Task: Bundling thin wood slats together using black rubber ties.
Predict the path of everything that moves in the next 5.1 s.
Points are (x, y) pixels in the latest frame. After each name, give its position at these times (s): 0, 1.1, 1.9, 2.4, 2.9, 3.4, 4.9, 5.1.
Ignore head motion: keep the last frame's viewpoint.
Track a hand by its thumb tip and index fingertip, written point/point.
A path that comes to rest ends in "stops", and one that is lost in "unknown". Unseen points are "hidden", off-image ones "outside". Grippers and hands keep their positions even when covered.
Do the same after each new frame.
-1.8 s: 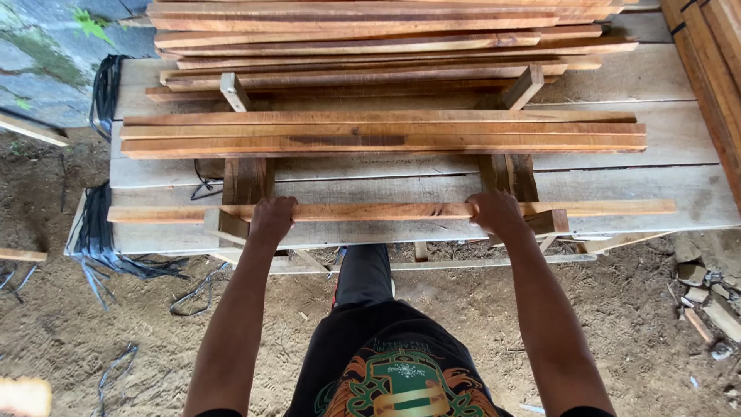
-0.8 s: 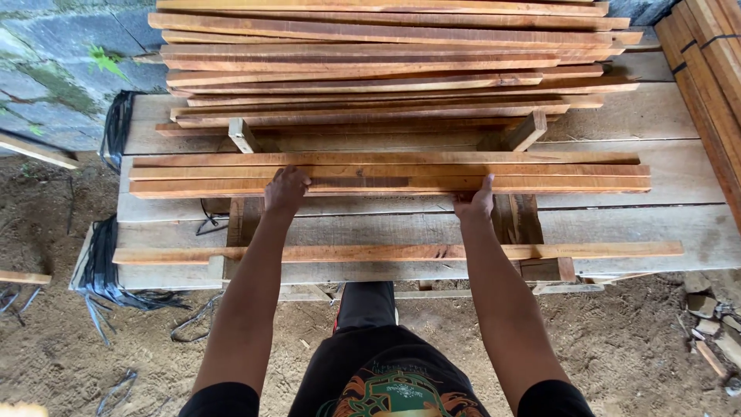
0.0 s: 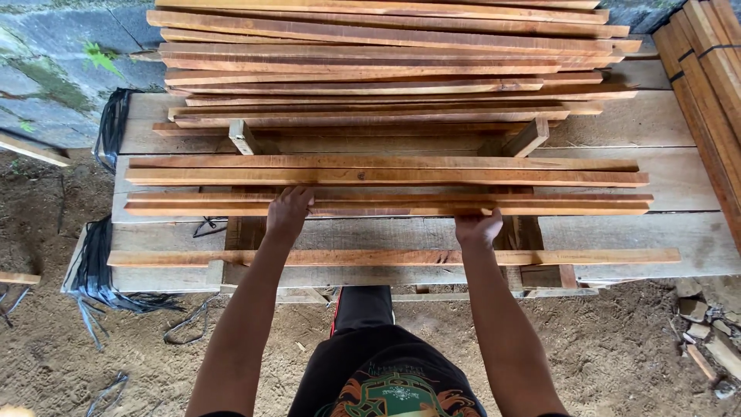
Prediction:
pair of thin wood slats: (388, 205) (390, 224) (389, 246) stops
pair of thin wood slats: (388, 176) (388, 176) (388, 176) (388, 176) (388, 176) (390, 170) (384, 207) (384, 216)
left hand: (305, 214)/(307, 202) (318, 230)/(308, 225) (314, 240)/(306, 244) (301, 231)/(293, 240) (303, 196)/(297, 197) (305, 171)/(304, 162) (301, 202)/(291, 194) (298, 208)/(289, 216)
right hand: (499, 202)/(486, 196) (458, 221)/(465, 220) (454, 239)/(467, 246) (460, 232)/(471, 241) (471, 188)/(467, 194) (495, 170)/(476, 175) (454, 203)/(465, 197) (456, 209)/(466, 212)

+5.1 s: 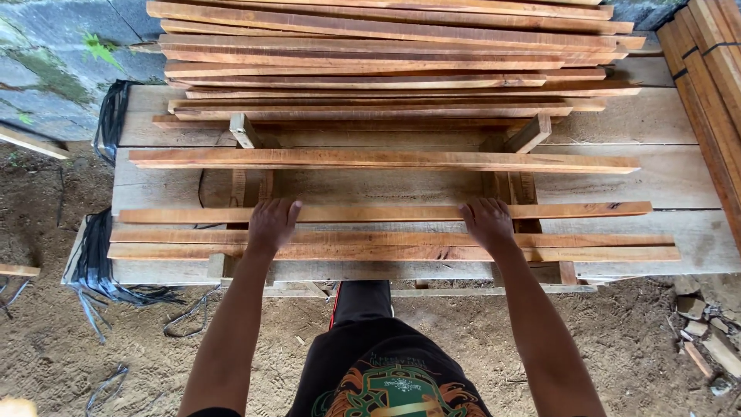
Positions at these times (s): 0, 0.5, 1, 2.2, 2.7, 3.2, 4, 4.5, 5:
pair of thin wood slats: (384, 159) (384, 159) (384, 159) (387, 164) (383, 170) (376, 189) (376, 208) stops
left hand: (298, 204)/(289, 212) (321, 216)/(316, 221) (286, 210)/(280, 219) (316, 166)/(314, 154) (310, 184)/(309, 164) (309, 177)/(297, 178) (300, 202)/(292, 205) stops
right hand: (459, 207)/(469, 210) (436, 221)/(444, 225) (464, 212)/(472, 218) (488, 161)/(482, 170) (436, 178)/(447, 163) (444, 180)/(453, 181) (443, 206)/(451, 210) stops

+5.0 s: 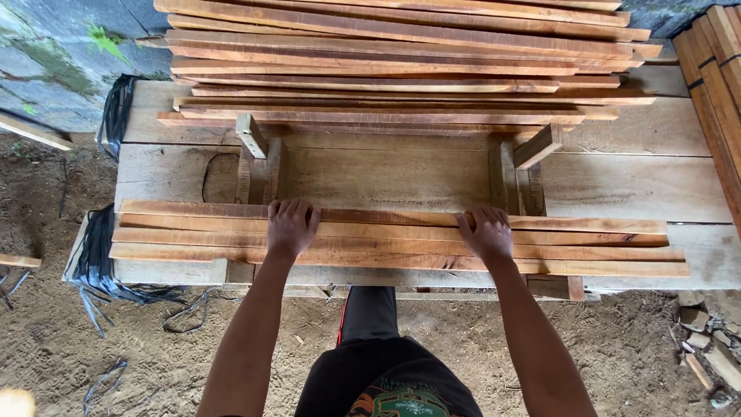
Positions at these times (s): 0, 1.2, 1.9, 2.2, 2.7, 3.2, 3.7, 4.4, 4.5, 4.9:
pair of thin wood slats: (391, 217) (394, 192) (393, 218) (391, 216) (394, 213) (390, 217) (391, 223) (391, 206) (390, 208) (390, 219)
left hand: (315, 211)/(308, 211) (324, 205)/(309, 182) (324, 212)/(313, 212) (326, 215)/(312, 209) (321, 212)/(307, 202) (309, 208)/(299, 207) (323, 224)/(312, 218) (321, 213)/(309, 194) (323, 209)/(307, 197) (318, 213)/(308, 216)
right hand: (456, 218)/(469, 219) (455, 206)/(470, 192) (461, 219)/(469, 220) (460, 223)/(468, 218) (465, 220)/(477, 210) (466, 221)/(479, 220) (463, 232)/(476, 220) (468, 220)/(477, 201) (467, 217)/(479, 205) (467, 223)/(475, 217)

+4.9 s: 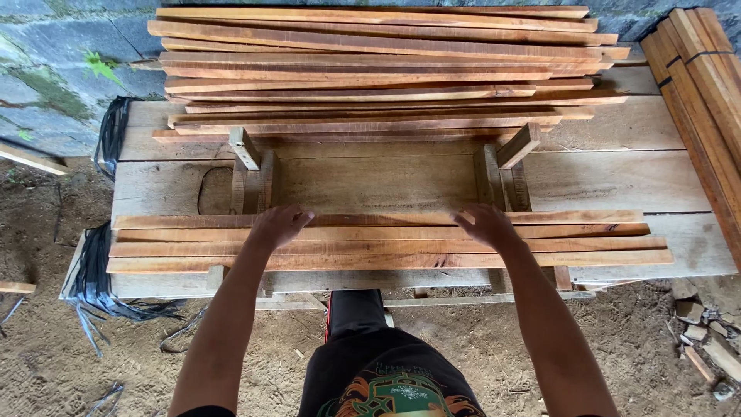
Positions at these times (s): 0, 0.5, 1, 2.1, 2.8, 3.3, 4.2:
pair of thin wood slats: (381, 219) (381, 216) (383, 205) (381, 205) (378, 220) (384, 220) (344, 231)
left hand: (310, 217)/(300, 221) (316, 213)/(304, 203) (310, 214)/(297, 199) (311, 217)/(293, 203) (293, 211)/(289, 216) (289, 211)/(287, 220) (263, 228)/(264, 216)
right hand: (455, 219)/(462, 214) (453, 220)/(461, 212) (456, 218)/(467, 200) (460, 218)/(476, 205) (461, 212)/(469, 216) (463, 209)/(470, 213) (300, 226)/(317, 219)

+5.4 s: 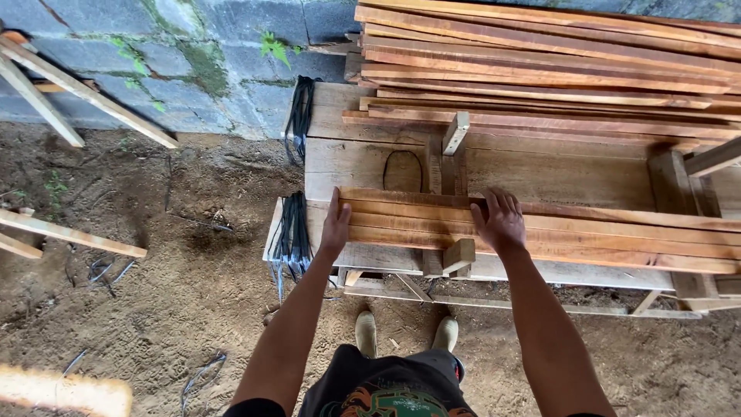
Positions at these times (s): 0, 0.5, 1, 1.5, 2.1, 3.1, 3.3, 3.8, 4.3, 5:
pair of thin wood slats: (550, 213) (538, 211) (533, 207) (534, 207) (543, 209) stops
black rubber tie: hidden hidden (292, 232) (279, 231) (292, 198) (327, 164) (321, 178) (402, 240) (420, 175) (407, 206)
left hand: (338, 201)/(334, 183) (345, 214)/(339, 197) (305, 227)/(294, 228) (280, 207)/(277, 210) (288, 170)/(287, 169) (268, 246)/(272, 246) (275, 263)/(271, 255) (372, 279)/(381, 286) (402, 221)/(413, 218) (410, 167)/(411, 166)
right hand: (473, 205)/(483, 192) (399, 214)/(413, 197) (409, 216)/(416, 196) (409, 215)/(416, 194) (326, 229)/(325, 229) (382, 86)/(371, 93) (350, 128)/(352, 134) (429, 153)/(427, 161) (425, 157)/(421, 159) (435, 162)/(432, 165)

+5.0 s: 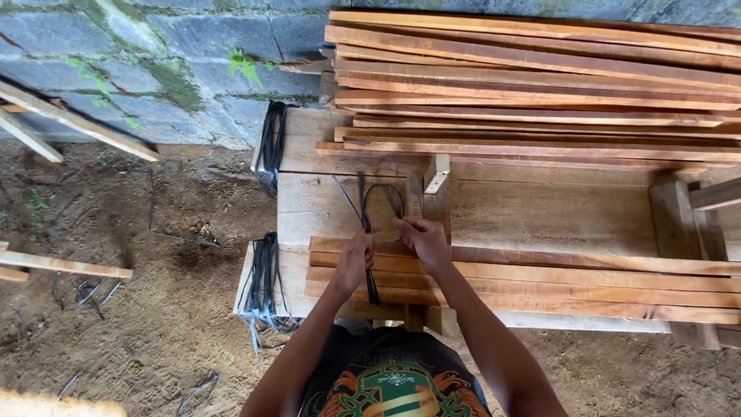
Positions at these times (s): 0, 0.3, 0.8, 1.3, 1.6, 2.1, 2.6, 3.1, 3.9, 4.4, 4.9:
black rubber tie: (369, 272) (374, 268) (375, 274) (377, 273) (372, 277) (370, 273) (376, 260) (376, 255) (382, 265) (376, 268) (376, 258)
left hand: (369, 233)/(374, 225) (376, 238)/(384, 225) (392, 234)/(390, 233) (390, 244)/(391, 258) (377, 247)/(382, 255) (371, 244)/(378, 251) (382, 221)/(380, 219) (381, 205)/(376, 204) (386, 244)/(384, 257) (379, 243)/(388, 255) (372, 228)/(380, 229)
right hand: (399, 221)/(399, 220) (409, 221)/(404, 218) (394, 233)/(391, 228) (395, 223)/(392, 225) (395, 264)/(392, 259) (405, 241)/(400, 230) (400, 216)/(402, 213) (388, 232)/(390, 224) (398, 222)/(397, 222) (399, 249)/(391, 246) (397, 239)/(395, 236)

